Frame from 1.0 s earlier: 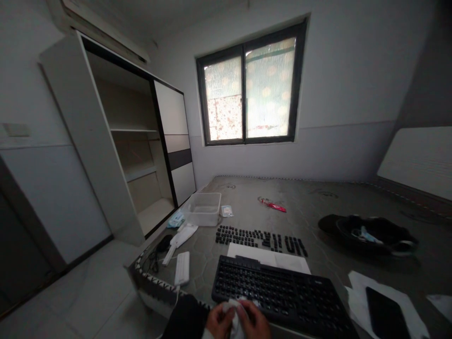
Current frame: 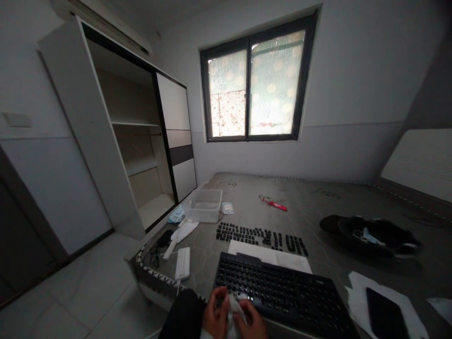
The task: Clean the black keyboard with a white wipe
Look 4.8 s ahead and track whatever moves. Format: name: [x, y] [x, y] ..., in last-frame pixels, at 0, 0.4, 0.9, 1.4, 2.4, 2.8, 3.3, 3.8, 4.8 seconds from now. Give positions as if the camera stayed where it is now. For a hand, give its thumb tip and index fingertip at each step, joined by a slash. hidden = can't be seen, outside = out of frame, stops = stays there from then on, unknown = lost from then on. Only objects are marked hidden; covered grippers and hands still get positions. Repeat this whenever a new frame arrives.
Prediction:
white wipe: [233, 315] [241, 307] [243, 314] [244, 313] [243, 311] [243, 307] [238, 305] [238, 307] [247, 311]
left hand: [227, 298]/[225, 291] [238, 310]/[239, 316] [240, 312]/[240, 306] [242, 317]/[240, 307] [243, 317]/[239, 313] [240, 311]/[236, 308] [235, 307]/[235, 305] [233, 306]/[236, 306] [239, 310]/[237, 310]
right hand: [234, 311]/[235, 309] [241, 306]/[246, 314] [243, 302]/[245, 313] [243, 303]/[250, 317] [243, 303]/[243, 308] [248, 300]/[243, 297] [246, 302]/[240, 302] [240, 306]/[237, 304] [253, 302]/[249, 299]

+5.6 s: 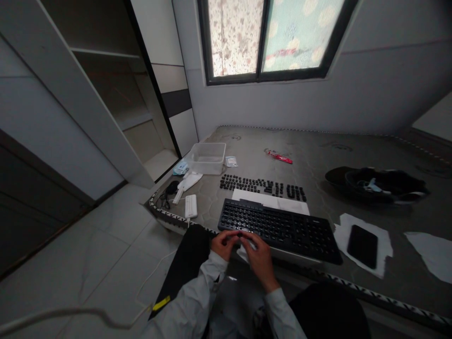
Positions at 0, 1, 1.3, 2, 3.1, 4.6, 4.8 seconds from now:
white wipe: [244, 250] [267, 238] [272, 224] [271, 218] [270, 219] stops
small black keycap: [239, 235] [265, 222] [267, 211] [263, 208] stops
right hand: [244, 240]/[242, 233] [266, 224]/[266, 221] [269, 211]/[270, 210] [264, 208]/[266, 209] [264, 207]/[266, 209] [264, 211]/[262, 209] [263, 211]/[262, 209]

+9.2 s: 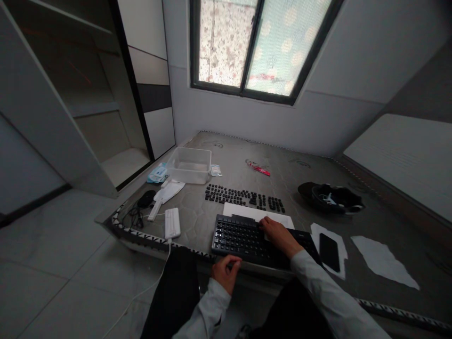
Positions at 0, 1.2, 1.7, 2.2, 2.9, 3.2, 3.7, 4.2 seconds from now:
white wipe: [268, 237] hidden hidden hidden [287, 239] [280, 240] [269, 241] [249, 267]
right hand: [262, 228]/[260, 226] [262, 229]/[258, 227] [261, 228]/[258, 226] [261, 229]/[259, 227] [265, 234]/[256, 227] [269, 235]/[258, 226] [274, 241]/[260, 227] [250, 257]/[247, 242]

